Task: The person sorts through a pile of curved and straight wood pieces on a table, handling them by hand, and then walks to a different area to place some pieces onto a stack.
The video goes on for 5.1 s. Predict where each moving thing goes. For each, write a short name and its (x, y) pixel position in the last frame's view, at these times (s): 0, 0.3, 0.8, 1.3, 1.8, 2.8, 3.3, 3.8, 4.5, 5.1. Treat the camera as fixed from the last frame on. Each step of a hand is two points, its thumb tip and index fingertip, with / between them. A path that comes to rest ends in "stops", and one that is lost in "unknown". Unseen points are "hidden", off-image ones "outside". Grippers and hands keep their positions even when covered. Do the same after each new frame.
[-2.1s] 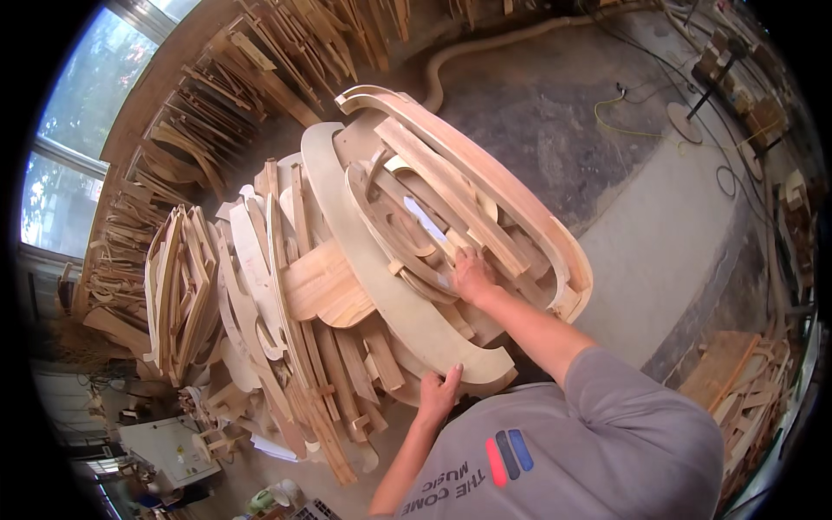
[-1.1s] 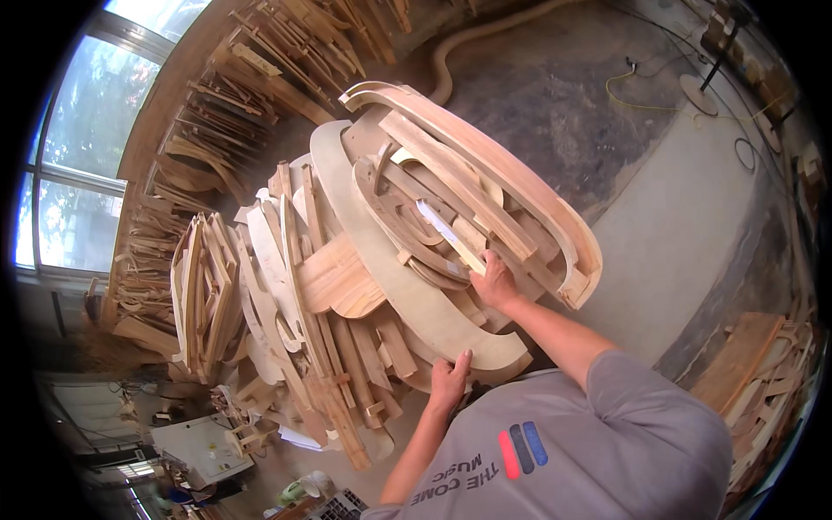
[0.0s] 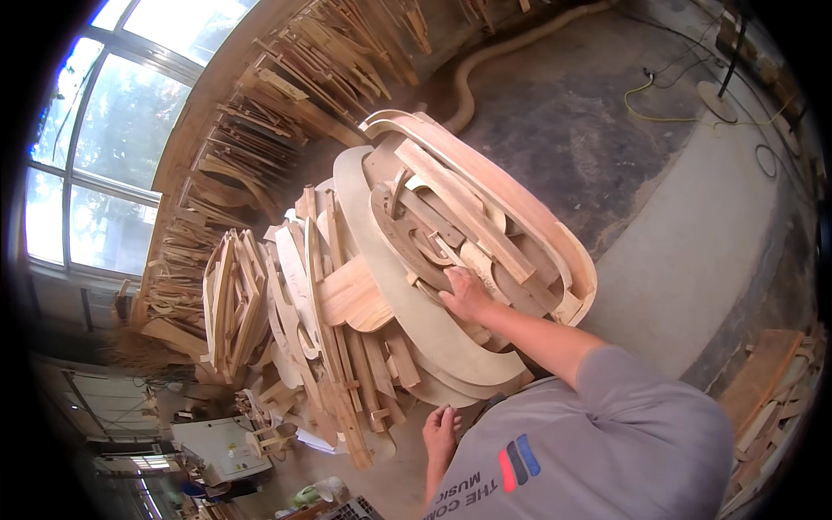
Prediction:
short wood strip with white label: (449, 251) (449, 251) (449, 251) (449, 251) (449, 251) (448, 247) (448, 246) (467, 261) (452, 265) (454, 270)
arc-shaped wood template with writing: (399, 244) (395, 244) (372, 254) (355, 277) (388, 274) (408, 272) stops
left hand: (448, 409)/(448, 405) (448, 420)/(448, 417) (460, 411)/(460, 408) (465, 407)/(466, 405) (466, 406)/(468, 405) (466, 402)/(470, 406) (465, 404)/(470, 407) (462, 402)/(468, 409) (464, 401)/(468, 407) (472, 404)/(475, 407)
right hand: (442, 293)/(447, 269) (425, 283)/(430, 269) (425, 291)/(427, 270) (398, 309)/(401, 289) (415, 296)/(420, 275) (471, 240)/(463, 251) (459, 273)/(462, 258) (497, 288)/(501, 268) (479, 284)/(467, 281) (468, 302)/(464, 282)

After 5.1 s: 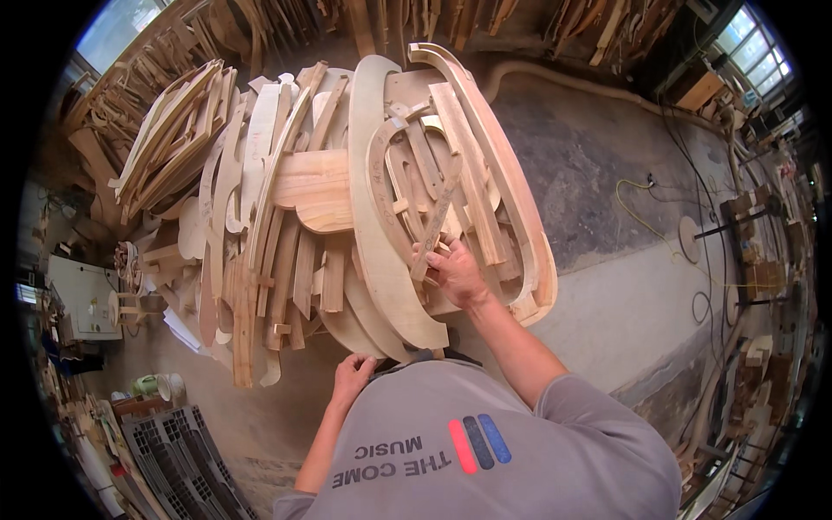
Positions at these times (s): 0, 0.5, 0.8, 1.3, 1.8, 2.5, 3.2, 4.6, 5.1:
flat brown angled template with writing: (424, 156) (424, 156) (424, 156) (421, 150) (416, 149) (426, 140) (382, 172) (366, 210) (335, 193)
left hand: (371, 359)/(371, 364) (371, 360)/(369, 366) (369, 361)/(368, 368) (362, 369)/(360, 376) (353, 378)/(357, 386) (351, 377)/(356, 386) (357, 374)/(358, 380) (366, 381)/(366, 384) (367, 373)/(365, 377)
right hand: (430, 256)/(431, 235) (440, 253)/(445, 236) (449, 251)/(452, 242) (428, 185)/(433, 181) (418, 179)/(436, 174) (435, 155)/(430, 157) (423, 236)/(433, 204) (366, 260)/(368, 257) (354, 245)/(353, 234)

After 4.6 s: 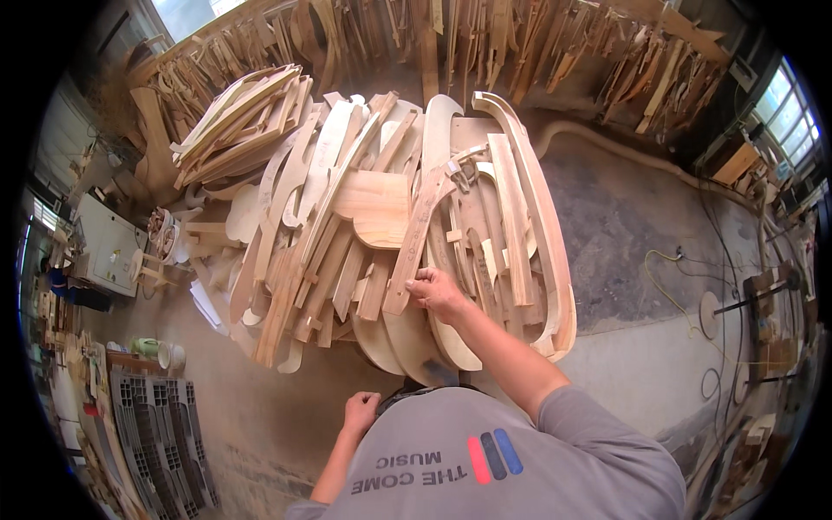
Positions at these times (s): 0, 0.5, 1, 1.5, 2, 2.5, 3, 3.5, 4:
flat brown angled template with writing: (417, 234) (391, 214) (399, 216) stops
long thick wood beam: (514, 217) (514, 217) (512, 214) (456, 202) stops
pale U-shaped template marked CD-12: (485, 170) (485, 170) (485, 170) (485, 170) (485, 170) (520, 213) stops
left hand: (378, 395)/(375, 399) (379, 389)/(375, 392) (371, 387)/(367, 393) (356, 393)/(354, 401) (358, 386)/(358, 395) (353, 386)/(350, 394) (353, 385)/(350, 392) (367, 394)/(367, 401) (400, 417)/(403, 422)
right hand: (407, 280)/(409, 278) (399, 264)/(399, 254) (513, 287)/(538, 270) (457, 272)/(460, 268) (459, 254)/(467, 255) (511, 254)/(509, 262) (513, 254)/(509, 262) (533, 273)/(544, 271) (571, 314)/(580, 300)

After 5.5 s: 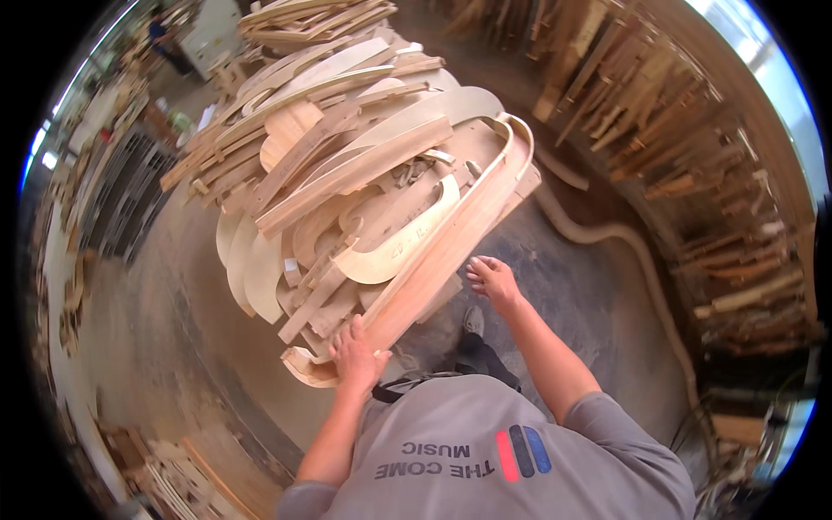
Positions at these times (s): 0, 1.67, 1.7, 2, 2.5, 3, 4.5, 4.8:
pale U-shaped template marked CD-12: (404, 242) (404, 242) (404, 242) (404, 242) (408, 253) (421, 331) (382, 355) (389, 360)
large pinkish wood rail with curved ends: (449, 247) (316, 129) (315, 130) (309, 134) stops
flat brown S-curved template: (383, 218) (383, 218) (383, 218) (383, 218) (383, 218) (383, 218) (389, 140) (377, 146)
left hand: (387, 356)/(354, 316) (253, 205)/(234, 169) (255, 206)/(236, 170) (250, 213)/(223, 198) (362, 294)/(347, 303) (369, 390)/(371, 372) (346, 425)/(348, 409) (358, 431)/(359, 414)
right hand: (473, 259)/(471, 262) (533, 253)/(532, 257) (532, 253)/(531, 257) (476, 213)/(477, 206) (454, 213)/(458, 218) (452, 244)/(437, 232) (385, 200)/(379, 206) (385, 199)/(379, 206)

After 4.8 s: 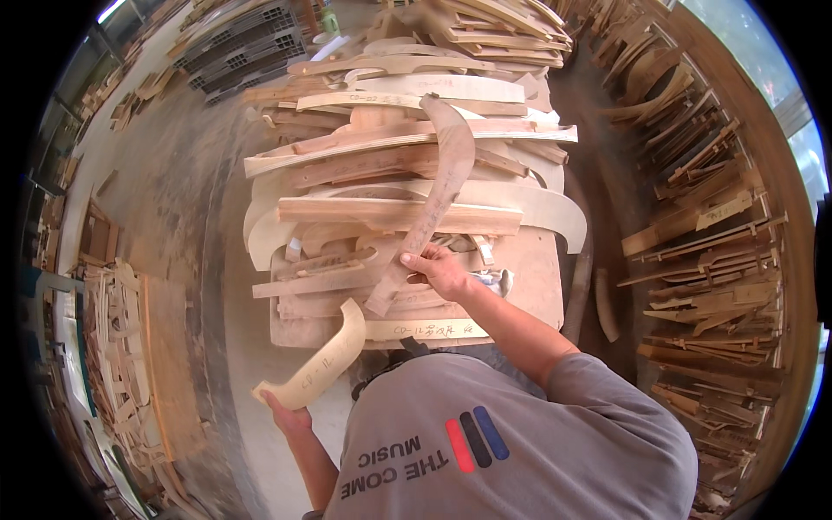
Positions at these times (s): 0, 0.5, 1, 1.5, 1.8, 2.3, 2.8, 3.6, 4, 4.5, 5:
short wood strip with white label: (321, 264) (321, 264) (321, 264) (321, 264) (321, 264) (321, 264) (331, 263) (346, 266) (340, 244) stops
pale U-shaped template marked CD-12: (324, 365) (325, 362) (333, 358) (336, 356) (337, 361) (336, 369) (355, 352) (365, 349) (363, 350) (349, 359) (360, 365)
flat brown S-curved template: (435, 201) (435, 197) (442, 199) (463, 174) (432, 116) stops
left hand: (260, 394)/(273, 380) (261, 388)/(276, 375) (268, 384)/(283, 370) (274, 379)/(289, 366) (274, 384)/(288, 368) (270, 388)/(288, 376) (288, 353)/(305, 345) (299, 339)/(316, 337) (296, 338)/(314, 337) (275, 338)/(294, 333) (287, 345)/(303, 339)
right hand: (405, 255)/(398, 255) (402, 254)/(396, 252) (403, 257)/(398, 257) (416, 215)/(412, 223) (404, 136)/(399, 146) (397, 268)/(399, 258) (381, 253)/(386, 253) (402, 255)/(405, 262) (444, 281)/(446, 268) (463, 311)/(455, 288) (461, 312)/(456, 291)

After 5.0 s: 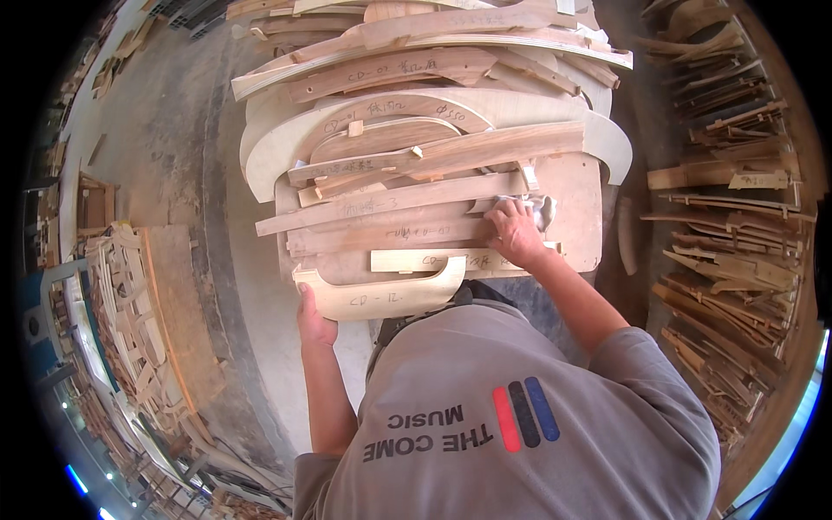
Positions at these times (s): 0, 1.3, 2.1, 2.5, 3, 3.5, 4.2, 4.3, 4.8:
pale U-shaped template marked CD-12: (382, 299) (397, 295) (348, 304) (342, 321) (350, 319) (413, 234) (373, 231) (366, 243) (355, 251)
straight wood leg with writing: (400, 234) (400, 234) (400, 234) (405, 228) (359, 186) (619, 223) (467, 232) (456, 226) (444, 230)
left hand: (300, 285)/(317, 274) (319, 282)/(336, 273) (276, 337)/(288, 314) (287, 373)/(294, 350) (293, 359)/(295, 339) (336, 224)/(353, 215) (310, 243)/(316, 239) (301, 246)/(306, 242) (339, 269)/(320, 251)
right hand: (494, 239)/(490, 215) (539, 230)/(542, 217) (498, 234)/(497, 219) (429, 242)/(420, 219) (418, 220)/(413, 185) (618, 222)/(618, 215) (466, 233)/(468, 230) (446, 230)/(449, 231) (449, 256)/(459, 234)

